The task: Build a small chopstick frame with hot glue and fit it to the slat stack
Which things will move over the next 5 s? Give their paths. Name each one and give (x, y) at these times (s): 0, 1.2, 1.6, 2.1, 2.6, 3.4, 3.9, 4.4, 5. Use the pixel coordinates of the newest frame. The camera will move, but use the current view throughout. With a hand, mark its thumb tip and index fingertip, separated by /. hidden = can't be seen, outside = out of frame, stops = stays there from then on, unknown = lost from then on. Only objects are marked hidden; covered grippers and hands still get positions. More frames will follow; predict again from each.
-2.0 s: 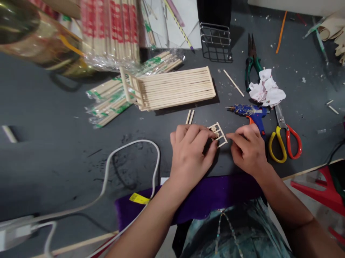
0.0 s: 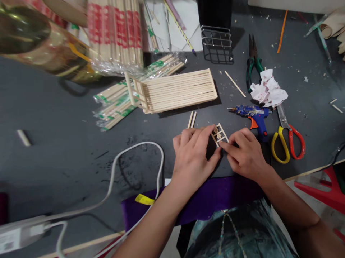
blue hot glue gun: (254, 115) (254, 115) (254, 115) (254, 115) (254, 115) (257, 111) (259, 110) (287, 121) (288, 136)
left hand: (217, 145)/(216, 128) (222, 149)/(213, 117) (223, 145)/(213, 114) (224, 143)/(214, 114) (224, 143)/(214, 113) (224, 143)/(216, 113) (216, 138)/(217, 139) (212, 139)/(221, 138) (213, 140)/(222, 137)
right hand: (227, 148)/(220, 147) (261, 131)/(258, 124) (259, 134)/(257, 129) (232, 138)/(224, 135) (233, 137)/(224, 135) (264, 126)/(267, 119) (260, 120)/(263, 118) (279, 140)/(281, 128) (282, 156)/(280, 143)

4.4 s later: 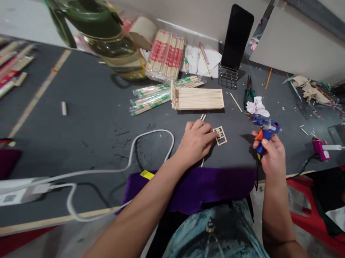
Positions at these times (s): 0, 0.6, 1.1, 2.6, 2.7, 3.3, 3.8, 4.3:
blue hot glue gun: (266, 128) (266, 136) (245, 146) (242, 145) stops
right hand: (261, 139)/(263, 133) (262, 148)/(261, 142) (244, 157)/(249, 151) (242, 157)/(247, 150) unknown

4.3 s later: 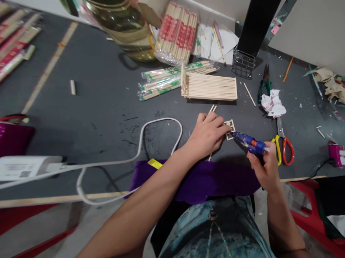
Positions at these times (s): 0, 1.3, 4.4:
right hand: (250, 156)/(256, 148) (250, 155)/(257, 149) (252, 148)/(257, 144)

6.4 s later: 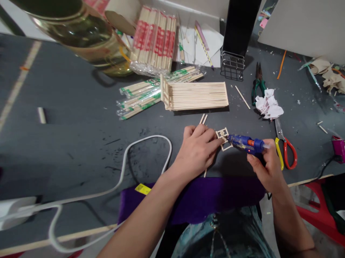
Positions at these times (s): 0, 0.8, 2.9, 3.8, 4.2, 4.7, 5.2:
blue hot glue gun: (249, 144) (249, 145) hidden (266, 141) (280, 135) (263, 142) (262, 144)

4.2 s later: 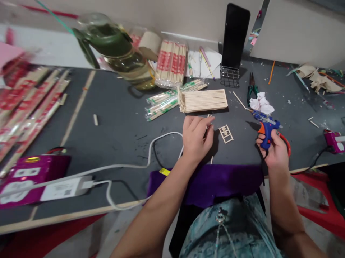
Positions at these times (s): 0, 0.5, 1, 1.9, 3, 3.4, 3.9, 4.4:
blue hot glue gun: (267, 125) (255, 130) (254, 130) (275, 117) (271, 117) stops
left hand: (211, 126)/(215, 121) (211, 122)/(216, 118) (211, 120)/(216, 116) (207, 117)/(211, 112) (211, 120)/(214, 114) (213, 122)/(217, 116) (215, 124)/(220, 119) (196, 114)/(200, 111)
right hand: (273, 129)/(267, 130) (255, 133)/(255, 134) (250, 134)/(254, 133) (277, 121)/(275, 122) (226, 142)/(238, 129) (228, 139)/(237, 126) (229, 138)/(237, 125) (244, 136)/(242, 138)

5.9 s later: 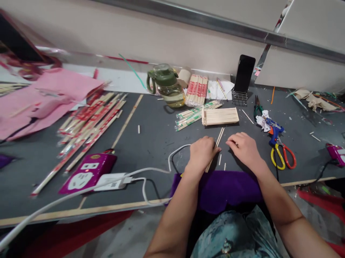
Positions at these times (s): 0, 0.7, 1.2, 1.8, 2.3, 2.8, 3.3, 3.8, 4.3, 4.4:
pair of bare wooden chopsticks: (216, 148) (223, 142) (231, 104) (225, 101) (226, 106) (224, 109) (221, 110) (220, 112) (221, 108) (221, 108)
left hand: (218, 148)/(213, 150) (223, 142)/(223, 146) (214, 107)/(215, 108) (193, 100)/(193, 101) (201, 109)/(200, 109) (203, 108)/(201, 110) (204, 106)/(202, 110) (204, 105)/(203, 110) (201, 106)/(201, 106) (201, 106)/(202, 105)
right hand: (227, 142)/(228, 145) (234, 131)/(226, 129) (251, 102)/(247, 103) (247, 102)/(244, 103) (247, 106)/(243, 107) (245, 106)/(242, 109) (240, 108)/(238, 111) (238, 110)/(236, 112) (240, 107)/(239, 107) (240, 106)/(239, 106)

